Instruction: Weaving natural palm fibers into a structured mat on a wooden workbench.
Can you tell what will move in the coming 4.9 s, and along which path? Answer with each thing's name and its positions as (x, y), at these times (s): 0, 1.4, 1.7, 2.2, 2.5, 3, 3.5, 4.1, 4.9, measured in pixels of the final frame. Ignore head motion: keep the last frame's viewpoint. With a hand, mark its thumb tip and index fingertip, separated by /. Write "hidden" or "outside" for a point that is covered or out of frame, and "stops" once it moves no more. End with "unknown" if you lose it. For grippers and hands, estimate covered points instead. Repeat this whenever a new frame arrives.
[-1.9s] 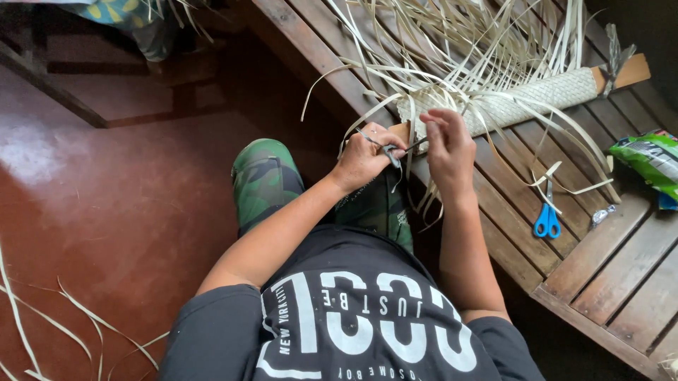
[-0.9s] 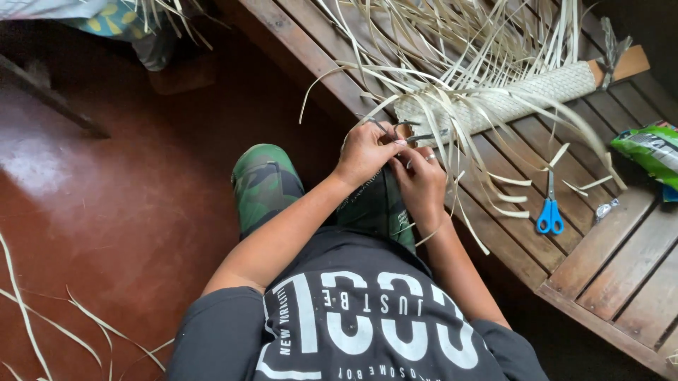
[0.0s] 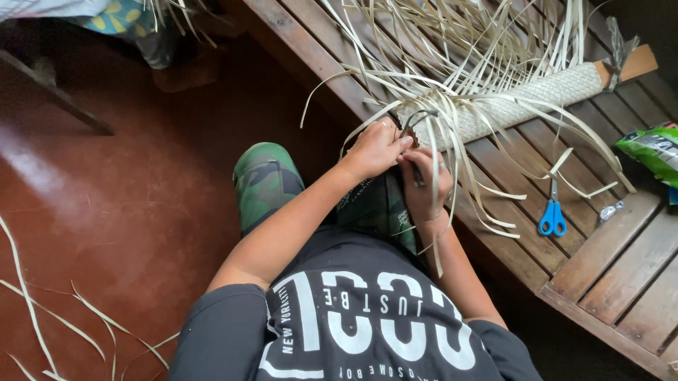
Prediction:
dark tying cord: (408, 138) (391, 145) (391, 139) (389, 147) (390, 148) (399, 151) (390, 137) (405, 148) (394, 151)
left hand: (412, 139)/(393, 148) (401, 113)/(393, 119) (397, 90)/(393, 105) (368, 70)/(379, 75) (413, 88)/(408, 94) (387, 155)/(384, 148) (393, 160)/(386, 169) (402, 130)/(395, 137) (396, 145)/(378, 136)
right hand: (398, 155)/(404, 155) (406, 173)/(393, 183) (406, 161)/(401, 179) (409, 170)/(399, 193) (408, 169)/(406, 175) (403, 154)/(408, 147) (405, 137)/(407, 127) (410, 165)/(411, 154) (400, 172)/(397, 168)

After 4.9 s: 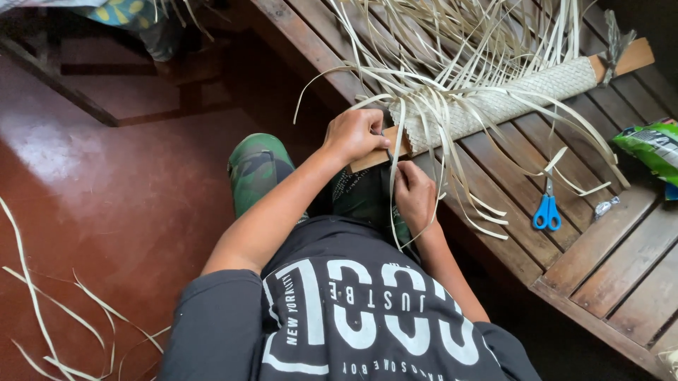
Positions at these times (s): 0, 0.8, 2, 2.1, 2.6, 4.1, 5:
dark tying cord: (390, 150) (384, 142) (395, 134) (397, 144) (392, 144) (398, 132) (385, 150)
left hand: (391, 144)/(374, 135) (384, 171)/(376, 172) (402, 144)/(393, 142) (402, 151)/(397, 146) (399, 150)/(395, 143) (400, 147)/(394, 148) (386, 134)/(380, 131)
right hand: (396, 171)/(393, 167) (390, 174)/(381, 152) (392, 166)/(391, 160) (403, 155)/(403, 151) (408, 143)/(413, 141) (400, 151)/(403, 150) (388, 171)/(390, 173)

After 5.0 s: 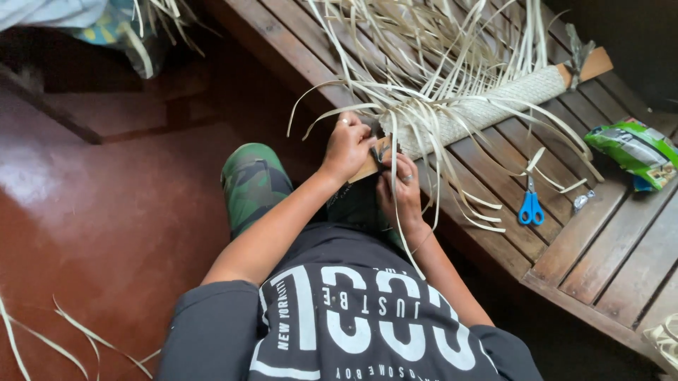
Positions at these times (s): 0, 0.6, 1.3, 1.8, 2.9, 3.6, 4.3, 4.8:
woven palm mat on wooden slats: (479, 110) (462, 122) (372, 106) (374, 109) (371, 119) (349, 125) (362, 133) (366, 127)
dark tying cord: (376, 155) (361, 161) (282, 221) (296, 230) (273, 236) (249, 255) stops
left hand: (376, 139)/(369, 136) (344, 175)/(331, 158) (293, 244)/(279, 221) (295, 215)/(305, 202) (260, 238)/(272, 230) (211, 274)/(219, 252) (234, 180)/(242, 175) (247, 182)/(242, 181)
right hand: (380, 174)/(383, 176) (421, 178)/(424, 168) (380, 172)/(360, 166) (353, 174)/(347, 149) (340, 188)/(331, 175) (389, 221)/(382, 209) (386, 205)/(381, 197) (304, 175)/(297, 168)

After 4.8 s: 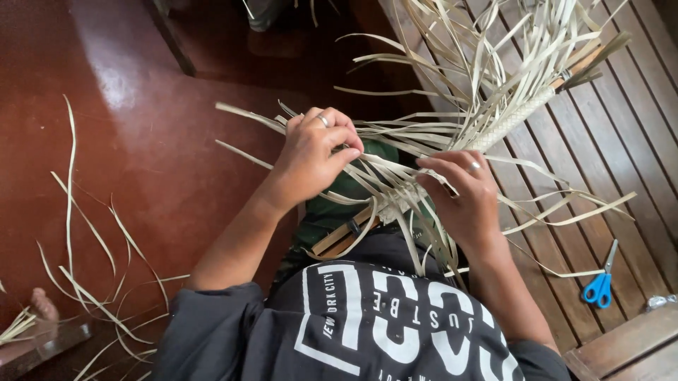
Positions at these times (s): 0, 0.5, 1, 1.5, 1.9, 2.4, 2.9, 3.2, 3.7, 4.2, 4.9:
woven palm mat on wooden slats: (471, 146) (478, 144) (471, 146) (465, 150) (455, 151) (456, 148) (461, 141) (462, 140) (461, 142) (454, 142) (450, 146)
left hand: (359, 155)/(355, 153) (375, 158)/(371, 162) (383, 166)/(382, 160) (301, 106)/(292, 126) (322, 138)/(319, 122) (424, 225)/(430, 210) (359, 249)/(366, 245) (319, 263)/(343, 253) (354, 312)/(357, 307) (419, 168)/(401, 159) (405, 169)/(396, 168)
right hand: (421, 170)/(422, 161) (406, 147)/(409, 148) (402, 173)/(407, 172) (405, 178)/(410, 180) (469, 183)/(470, 177) (404, 244)/(415, 242) (403, 171)/(398, 138) (395, 163)/(393, 137) (399, 166)/(394, 159) (492, 153)/(493, 147) (463, 256)/(455, 255)

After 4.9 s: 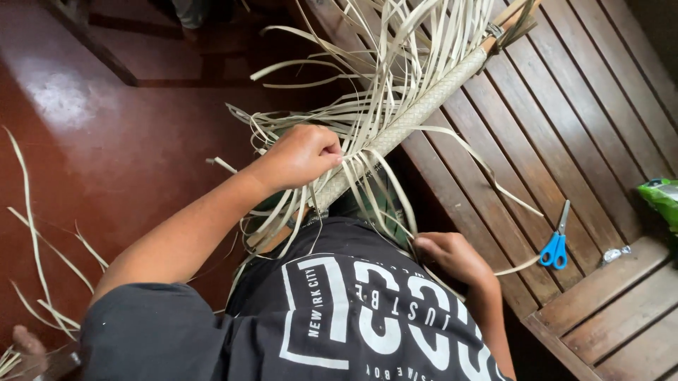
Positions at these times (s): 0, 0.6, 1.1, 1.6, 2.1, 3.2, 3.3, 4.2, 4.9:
woven palm mat on wooden slats: (400, 127) (396, 130) (398, 127) (398, 135) (393, 125) (384, 136) (385, 134) (389, 130) (397, 125)
left hand: (340, 163)/(332, 163) (337, 166)/(330, 169) (342, 166)/(338, 170) (333, 161)/(331, 163) (327, 155)/(326, 163) (341, 166)/(338, 176) (338, 162)/(331, 178) (337, 170)/(326, 167) (338, 165)/(326, 175)
right hand: (418, 241)/(413, 240) (387, 140)/(386, 149) (370, 137)/(378, 148) (379, 145)/(381, 147) (382, 136)/(380, 135) (345, 83)/(349, 92) (361, 40)/(365, 50) (400, 123)/(406, 127) (396, 132)/(393, 141)

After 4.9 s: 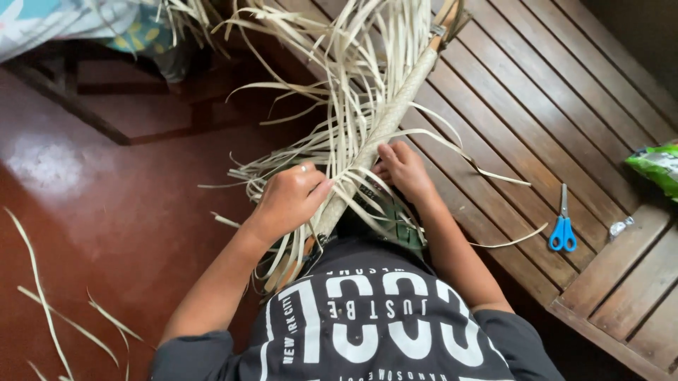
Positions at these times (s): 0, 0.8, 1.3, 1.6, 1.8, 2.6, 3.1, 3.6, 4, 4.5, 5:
woven palm mat on wooden slats: (378, 135) (374, 151) (378, 139) stops
left hand: (328, 182)/(319, 193) (318, 195)/(306, 205) (323, 184)/(318, 187) (325, 186)/(321, 188) (325, 184)/(322, 187) (329, 182)/(319, 185) (330, 186)/(321, 188) (328, 185)/(325, 181) (332, 181)/(324, 182) (334, 180)/(323, 186) (330, 183)/(330, 184)
right hand: (380, 143)/(380, 152) (365, 158)/(378, 157) (346, 174)/(346, 165) (331, 168)/(331, 160) (333, 174)/(331, 167) (343, 200)/(342, 192) (377, 144)/(367, 141) (329, 165)/(338, 164) (336, 215)/(345, 216) (340, 196)/(340, 199) (346, 178)/(357, 185)

